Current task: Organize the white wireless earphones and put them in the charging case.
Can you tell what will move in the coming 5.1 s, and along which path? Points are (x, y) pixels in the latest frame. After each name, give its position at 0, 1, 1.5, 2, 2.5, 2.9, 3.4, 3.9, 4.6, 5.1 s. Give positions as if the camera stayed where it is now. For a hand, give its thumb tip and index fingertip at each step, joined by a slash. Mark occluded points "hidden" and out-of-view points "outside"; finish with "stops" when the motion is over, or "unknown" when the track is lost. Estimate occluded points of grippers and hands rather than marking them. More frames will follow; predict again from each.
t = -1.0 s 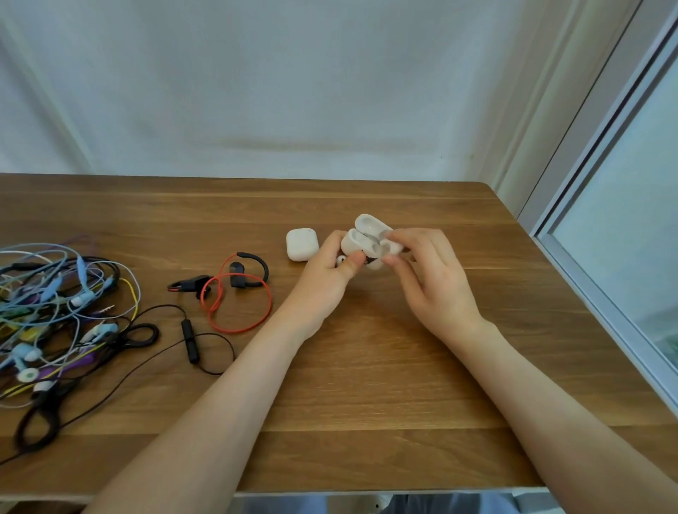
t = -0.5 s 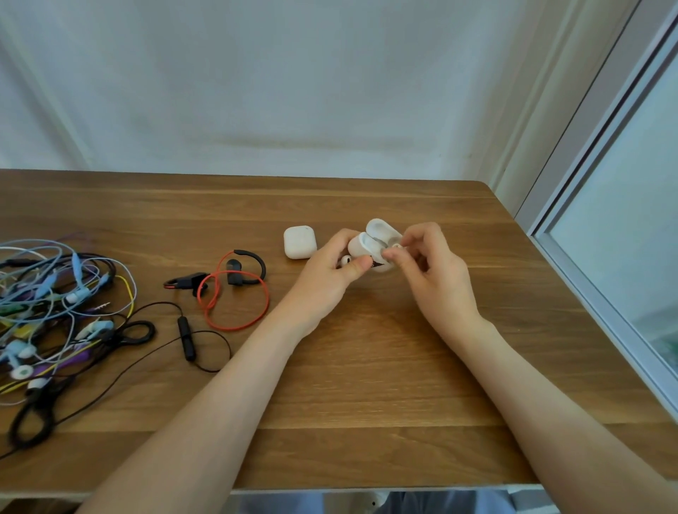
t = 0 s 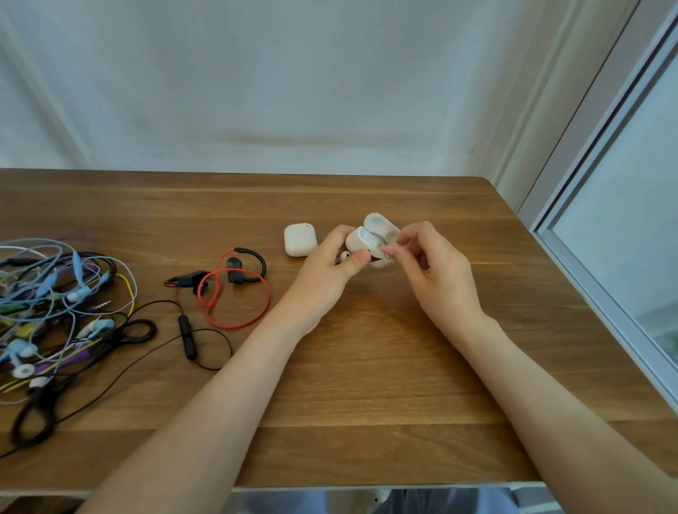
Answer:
white charging case with dark sticker: (368, 240) (354, 229) (364, 230) (377, 248) (388, 261) (384, 257) (383, 252) (375, 247) (345, 246) (301, 248)
white wireless earbud: (344, 255) (344, 255) (359, 267) (406, 225) (400, 228) (389, 232) (381, 233) hidden hidden hidden
plain white charging case: (300, 240) (300, 240) (300, 240) (300, 240) (300, 240) (300, 240) (300, 240) (300, 240) (300, 240) (273, 243)
left hand: (371, 247)/(378, 235) (351, 229)/(354, 243) (358, 234)/(365, 246) (367, 243)/(377, 247) (378, 249)/(395, 251) (374, 245)/(393, 243) (369, 238)/(388, 239) (369, 234)/(376, 241) (267, 267)/(259, 236) (274, 259)/(273, 211)
right hand: (389, 246)/(396, 245) (361, 277)/(357, 257) (361, 273)/(362, 256) (410, 236)/(410, 217) (413, 236)/(406, 217) (406, 241)/(390, 218) (405, 239)/(387, 223) (363, 266)/(374, 218) (331, 237)/(347, 216) (297, 266)/(287, 219)

